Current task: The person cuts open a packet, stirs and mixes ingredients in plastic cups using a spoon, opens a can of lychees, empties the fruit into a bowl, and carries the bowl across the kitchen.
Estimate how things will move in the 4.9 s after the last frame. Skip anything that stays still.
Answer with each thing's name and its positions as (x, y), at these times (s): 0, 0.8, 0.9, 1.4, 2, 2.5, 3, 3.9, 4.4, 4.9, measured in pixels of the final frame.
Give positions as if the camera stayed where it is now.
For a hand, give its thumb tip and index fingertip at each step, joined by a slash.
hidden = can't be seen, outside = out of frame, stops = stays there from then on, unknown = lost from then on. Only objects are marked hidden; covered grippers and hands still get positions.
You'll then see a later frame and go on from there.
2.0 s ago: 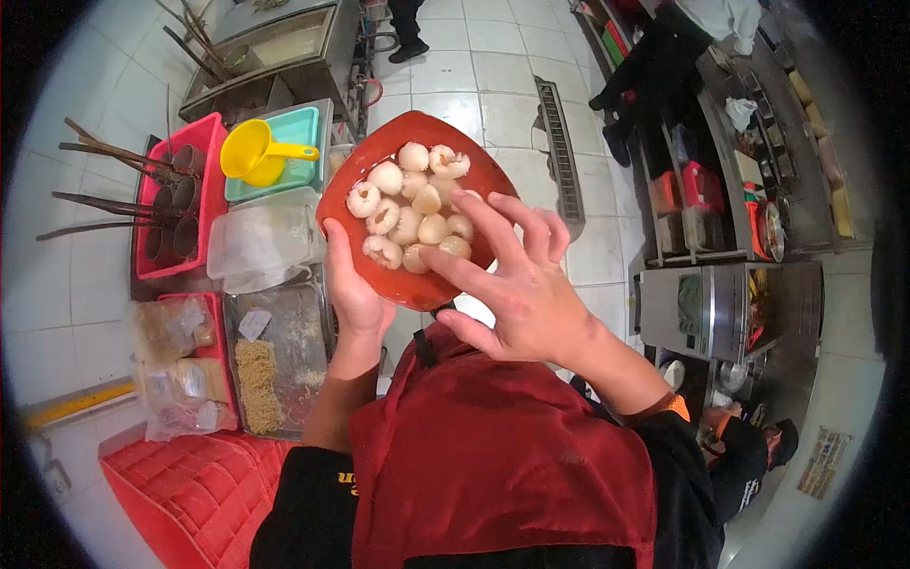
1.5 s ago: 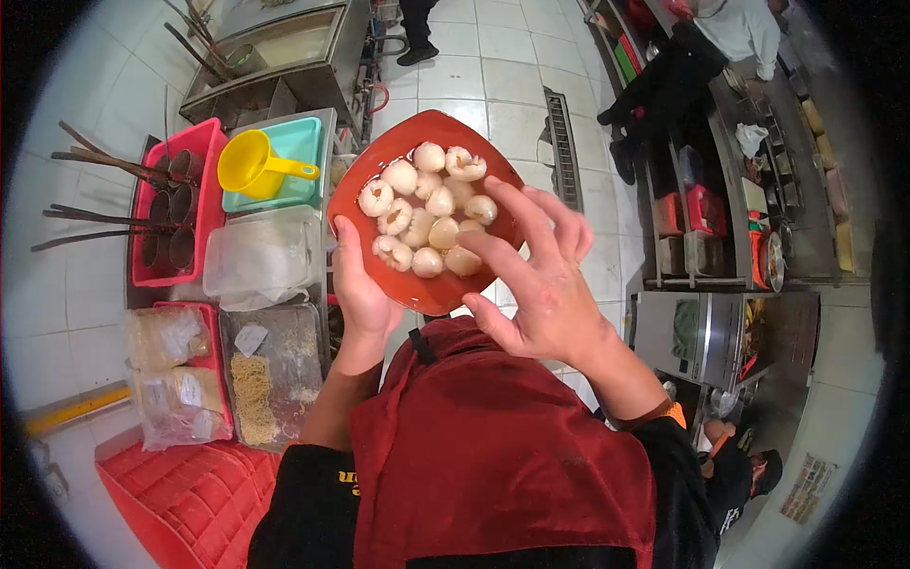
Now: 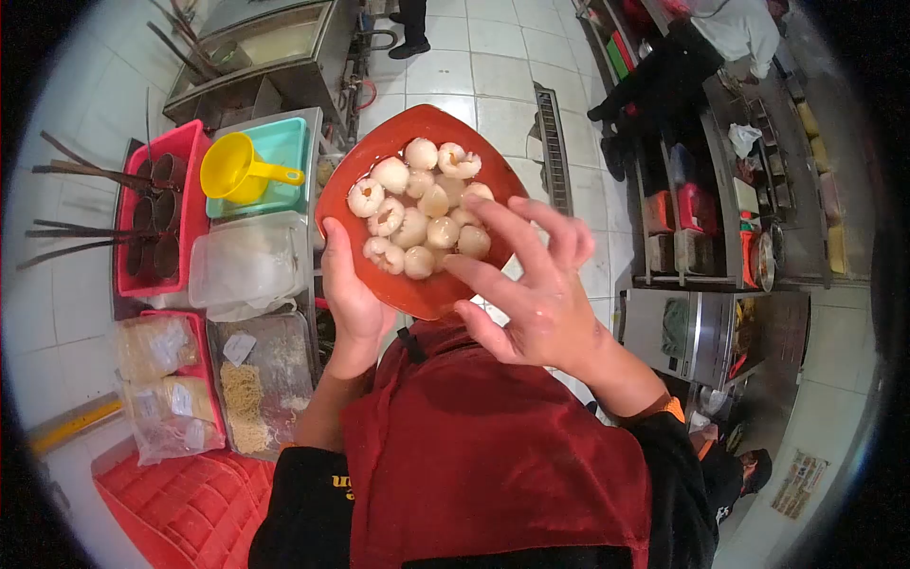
red bowl of lychees: (422, 212) (424, 212) (427, 208) (440, 191) (455, 170) (478, 130) (481, 131) (464, 138) (468, 134) (480, 118)
right hand: (469, 305)/(462, 267) (497, 250)/(499, 212) (498, 244)/(499, 209) (493, 234)/(494, 187) (511, 190)/(506, 148) (535, 157)/(516, 113) (553, 159)/(540, 120) (536, 186)/(528, 159) (557, 166)/(552, 139) (568, 123)/(557, 97)

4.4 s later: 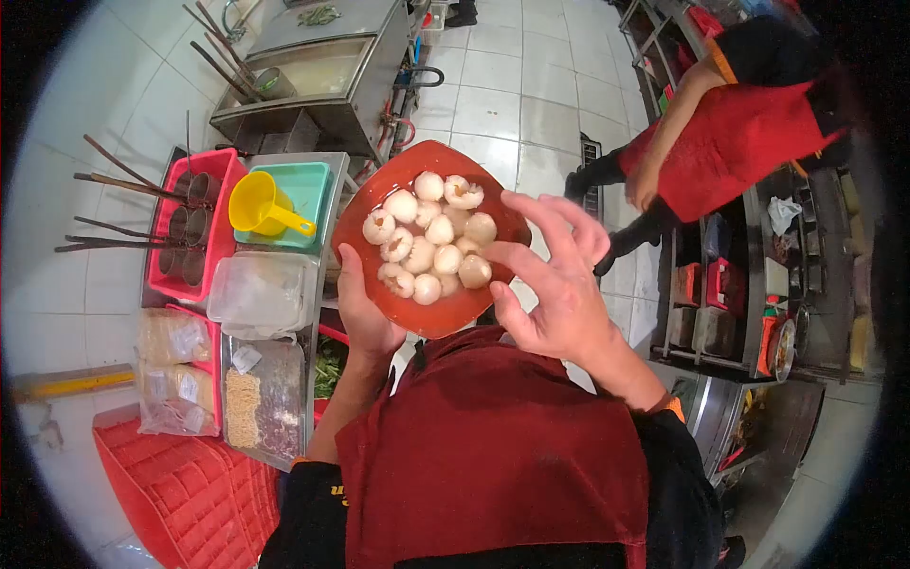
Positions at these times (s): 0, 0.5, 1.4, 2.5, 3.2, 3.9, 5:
red bowl of lychees: (431, 239) (448, 221) (493, 175) (410, 60) (407, 29) outside outside
left hand: (338, 243)/(385, 209) (361, 225)/(405, 195) (419, 178)/(451, 155) (350, 64)/(377, 60) (354, 26)/(385, 26) outside outside
right hand: (499, 291)/(496, 265) (530, 239)/(522, 209) (544, 184)/(525, 154) (417, 52)/(397, 39) (420, 7)/outside outside outside

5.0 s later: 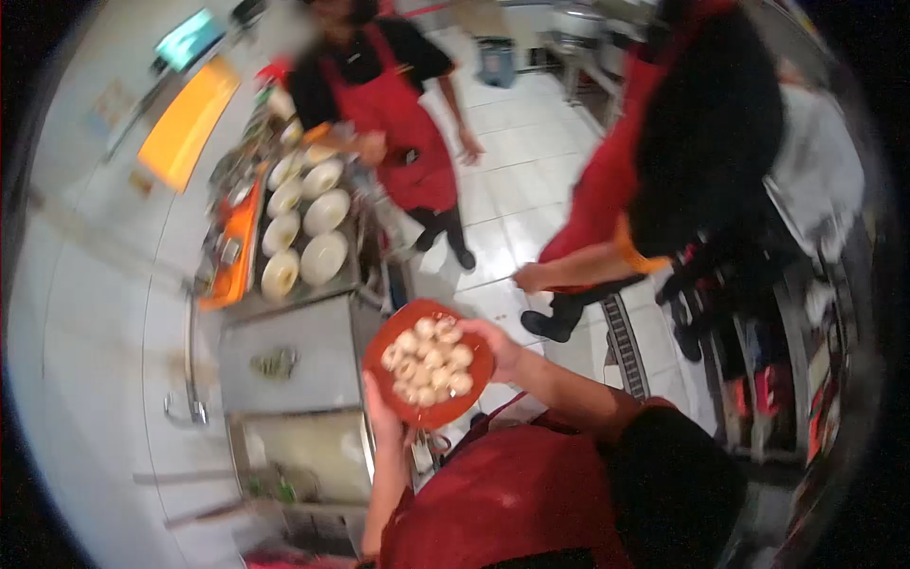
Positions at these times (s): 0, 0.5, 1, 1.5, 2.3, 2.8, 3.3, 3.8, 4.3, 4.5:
red bowl of lychees: (428, 364) (523, 355) (683, 351) (765, 334) (811, 284) (816, 227) (795, 187) (771, 176) (754, 176) (750, 177)
left hand: (365, 372)/(394, 347) (431, 350)/(465, 334) (521, 418)/(519, 423) (568, 426)/(558, 429) (600, 367)/(590, 373) (680, 252)/(670, 258) (669, 265)/(661, 277) (706, 306)/(693, 314) (709, 328)/(693, 340) (708, 330)/(692, 342)
right hand: (456, 323)/(423, 335) (563, 322)/(525, 323) (710, 331)/(686, 328) (789, 332)/(769, 318) (832, 293)/(819, 278) (836, 234)/(822, 224) (810, 188)/(796, 183) (781, 171)/(768, 167) (764, 169)/(751, 166) (760, 169)/(746, 166)

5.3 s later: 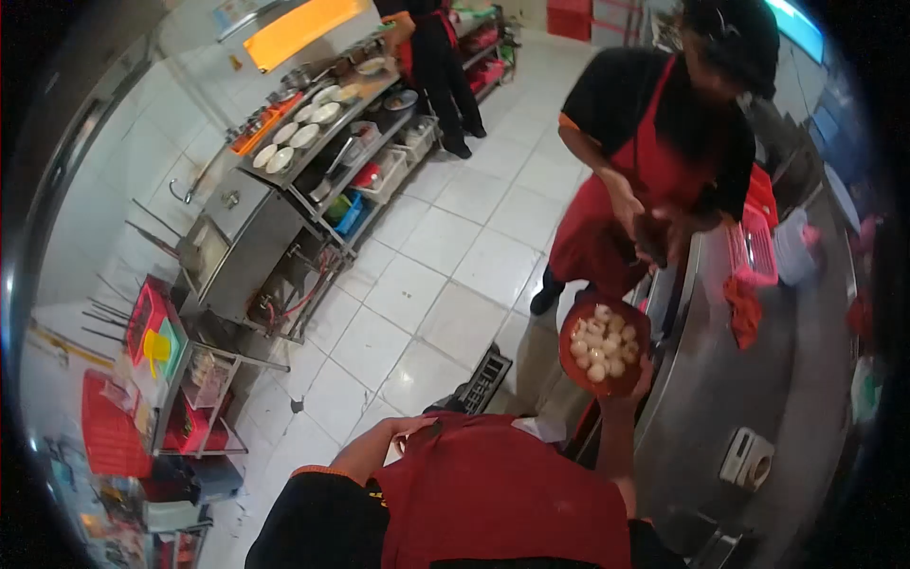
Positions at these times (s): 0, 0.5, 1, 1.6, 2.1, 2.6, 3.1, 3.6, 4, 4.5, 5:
red bowl of lychees: (604, 347) (610, 343) (615, 339) (612, 349) (600, 347) (590, 345) (564, 341) (539, 344) (522, 341) (506, 338) (487, 329)
left hand: (435, 417)/(435, 416) (432, 421)/(424, 418) (440, 406)/(424, 400) (491, 355)/(494, 352) (583, 339)/(602, 322) (508, 327)/(539, 335) (423, 433)/(420, 442) (426, 447)/(428, 455) (415, 439)/(418, 448) (399, 433)/(403, 435) (387, 446)/(394, 459)
right hand: (645, 353)/(628, 329) (649, 354)/(631, 327) (657, 351)/(637, 328) (654, 358)/(635, 338) (648, 361)/(630, 339) (632, 351)/(609, 330) (610, 339)/(580, 321) (586, 339)/(556, 323) (569, 342)/(544, 322) (550, 345)/(529, 319) (528, 337)/(506, 310)

